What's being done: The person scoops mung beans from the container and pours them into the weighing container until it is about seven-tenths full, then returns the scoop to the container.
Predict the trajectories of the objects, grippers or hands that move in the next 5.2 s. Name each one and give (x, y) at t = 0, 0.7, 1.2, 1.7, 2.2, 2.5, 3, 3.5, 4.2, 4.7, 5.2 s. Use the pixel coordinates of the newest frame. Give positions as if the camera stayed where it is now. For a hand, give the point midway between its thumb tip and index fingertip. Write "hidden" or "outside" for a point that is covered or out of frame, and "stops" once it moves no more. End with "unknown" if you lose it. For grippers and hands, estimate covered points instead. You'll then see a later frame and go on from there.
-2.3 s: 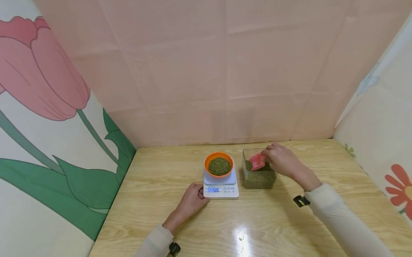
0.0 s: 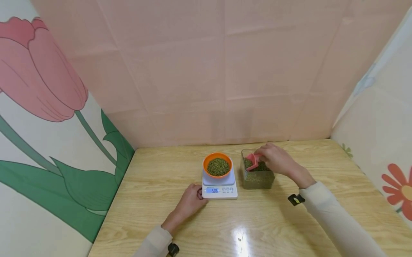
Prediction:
pink plastic scoop: (252, 161) (253, 159) (255, 158) (255, 158) (255, 157) (255, 157) (256, 156) (257, 155) (258, 154) (257, 151) (252, 149)
right hand: (264, 158) (269, 155) (270, 154) (271, 154) (273, 154) (275, 154) (276, 153) (276, 152) (278, 151) (276, 149) (273, 147)

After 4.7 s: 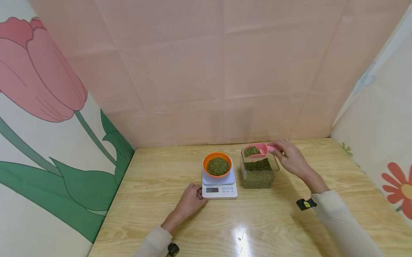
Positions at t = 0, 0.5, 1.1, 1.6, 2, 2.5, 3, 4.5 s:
pink plastic scoop: (257, 151) (252, 149) (244, 148) (239, 149) (235, 151) (232, 154) (231, 155) (229, 155)
right hand: (276, 148) (272, 147) (263, 147) (257, 147) (253, 148) (250, 151) (248, 150) (245, 151)

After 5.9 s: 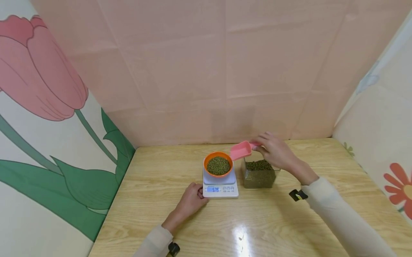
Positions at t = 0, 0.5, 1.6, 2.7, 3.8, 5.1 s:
pink plastic scoop: (241, 150) (249, 150) (260, 154) (259, 164) (257, 166) (255, 167)
right hand: (259, 146) (267, 146) (278, 148) (276, 158) (271, 162) (268, 164)

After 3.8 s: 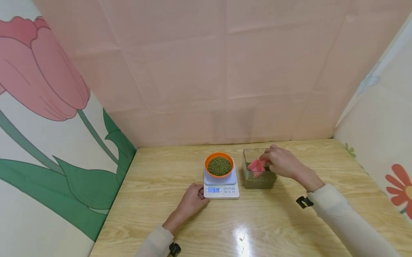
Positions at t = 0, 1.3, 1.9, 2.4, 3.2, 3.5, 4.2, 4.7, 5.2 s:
pink plastic scoop: (257, 166) (256, 168) (255, 168) (255, 167) (257, 163) (258, 162) (260, 160) (261, 158) (262, 156)
right hand: (272, 163) (269, 164) (268, 163) (268, 162) (272, 158) (274, 157) (277, 155) (279, 154) (281, 152)

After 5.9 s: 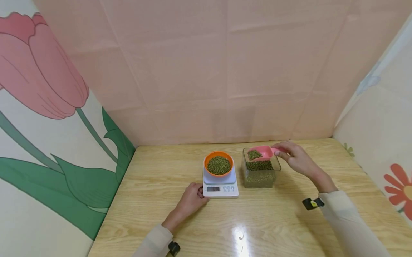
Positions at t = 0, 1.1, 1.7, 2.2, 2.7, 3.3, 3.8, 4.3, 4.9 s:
pink plastic scoop: (262, 153) (250, 150) (241, 150) (236, 152) (232, 154) stops
right hand: (281, 150) (268, 148) (259, 148) (254, 150) (250, 151) stops

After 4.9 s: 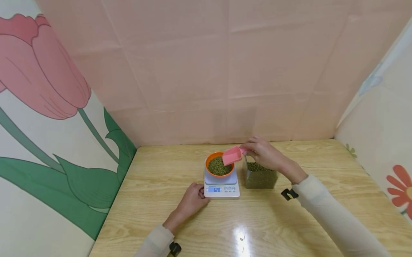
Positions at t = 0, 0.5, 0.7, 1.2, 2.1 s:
pink plastic scoop: (233, 155) (239, 151) (244, 150) (256, 150) (265, 161)
right hand: (250, 151) (257, 148) (263, 147) (274, 147) (279, 157)

